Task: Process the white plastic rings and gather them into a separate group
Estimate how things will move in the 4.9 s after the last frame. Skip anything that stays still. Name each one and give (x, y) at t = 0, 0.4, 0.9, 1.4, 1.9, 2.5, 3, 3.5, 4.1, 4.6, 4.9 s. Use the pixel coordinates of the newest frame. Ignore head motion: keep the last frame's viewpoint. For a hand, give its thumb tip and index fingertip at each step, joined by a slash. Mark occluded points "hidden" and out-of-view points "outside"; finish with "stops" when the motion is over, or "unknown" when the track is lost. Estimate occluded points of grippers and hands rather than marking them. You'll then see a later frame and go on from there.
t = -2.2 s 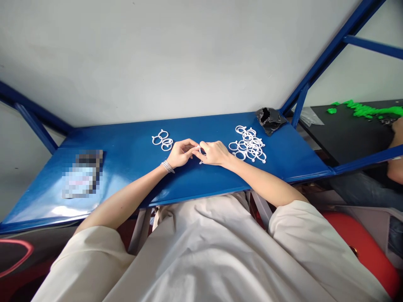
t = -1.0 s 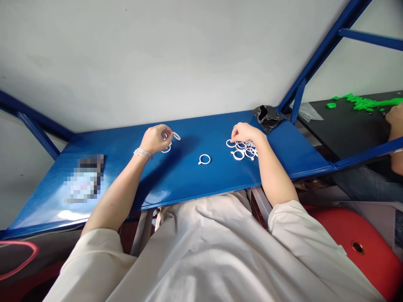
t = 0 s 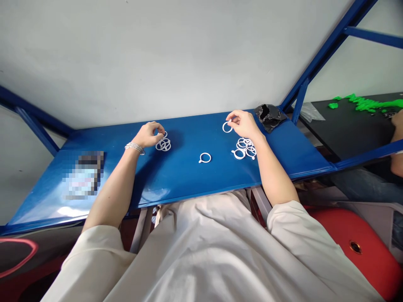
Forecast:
white plastic ring: (160, 144) (155, 151) stops
white plastic ring: (227, 127) (205, 146) (202, 150) (204, 151) (201, 148) (197, 140) (203, 147) (203, 148) (201, 144) (182, 143) (171, 142)
left hand: (162, 136)/(164, 135) (194, 145)/(191, 142) (205, 152)/(201, 156) (206, 154)/(195, 163) (204, 151)/(201, 155) (192, 133)/(195, 143) (200, 144)/(196, 148) (200, 146)/(195, 153) (198, 147)/(194, 148) (157, 139)/(156, 139) (173, 138)/(171, 138)
right hand: (227, 123)/(227, 122) (204, 143)/(201, 140) (197, 157)/(200, 149) (198, 162)/(201, 151) (198, 154)/(199, 149) (195, 146)/(192, 136) (197, 150)/(201, 150) (198, 150)/(202, 153) (193, 149)/(196, 144) (203, 167)/(200, 149) (201, 162)/(202, 152)

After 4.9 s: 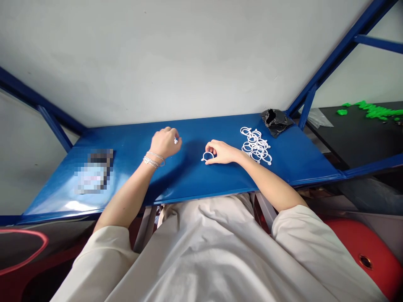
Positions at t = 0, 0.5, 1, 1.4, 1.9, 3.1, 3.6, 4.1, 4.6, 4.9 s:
white plastic ring: (179, 143) (164, 141) stops
white plastic ring: (208, 157) (206, 152) (208, 149) (209, 146) (211, 153) (207, 153) stops
left hand: (180, 139)/(177, 139) (211, 152)/(206, 154) (209, 153)/(209, 152) (209, 147)/(204, 153) (212, 156)/(207, 160) (209, 153)/(201, 159) (205, 149)/(200, 157) (204, 151)/(196, 158) (204, 153)/(201, 163) (204, 153)/(201, 163)
right hand: (206, 164)/(208, 154) (204, 157)/(210, 156) (205, 152)/(211, 158) (201, 154)/(203, 145) (204, 163)/(204, 151) (196, 161)/(213, 154) (194, 156)/(212, 154) (202, 154)/(210, 158) (200, 160)/(202, 164) (202, 160)/(205, 163)

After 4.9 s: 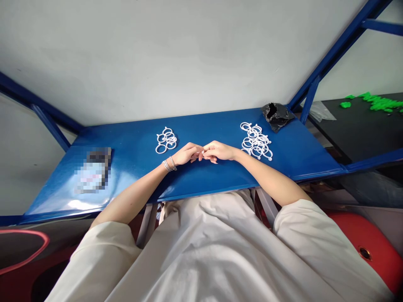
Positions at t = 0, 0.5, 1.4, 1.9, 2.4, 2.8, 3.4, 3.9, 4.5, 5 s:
left hand: (203, 150)/(200, 160) (203, 152)/(197, 160) (202, 152)/(196, 159) (202, 152)/(197, 160) (203, 151)/(198, 159) (203, 147)/(197, 157) (205, 142)/(199, 155) (205, 142)/(202, 149) (211, 153)/(208, 144) (211, 152)/(205, 152)
right hand: (202, 156)/(204, 160) (201, 158)/(204, 162) (202, 158)/(202, 162) (202, 158)/(204, 162) (202, 156)/(203, 160) (201, 152)/(203, 156) (202, 146)/(203, 144) (201, 147)/(203, 144) (202, 142)/(204, 143) (200, 143)/(203, 145)

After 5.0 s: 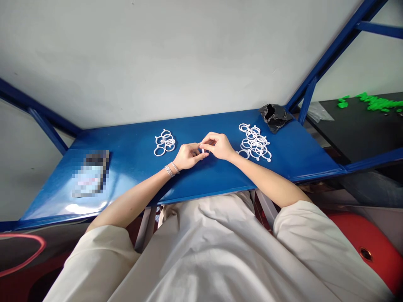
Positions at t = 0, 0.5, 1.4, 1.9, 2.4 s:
left hand: (209, 154)/(203, 154) (209, 151)/(204, 151) (208, 148)/(202, 155) stops
right hand: (199, 145)/(201, 147) (201, 142)/(202, 145) (205, 139)/(202, 144) stops

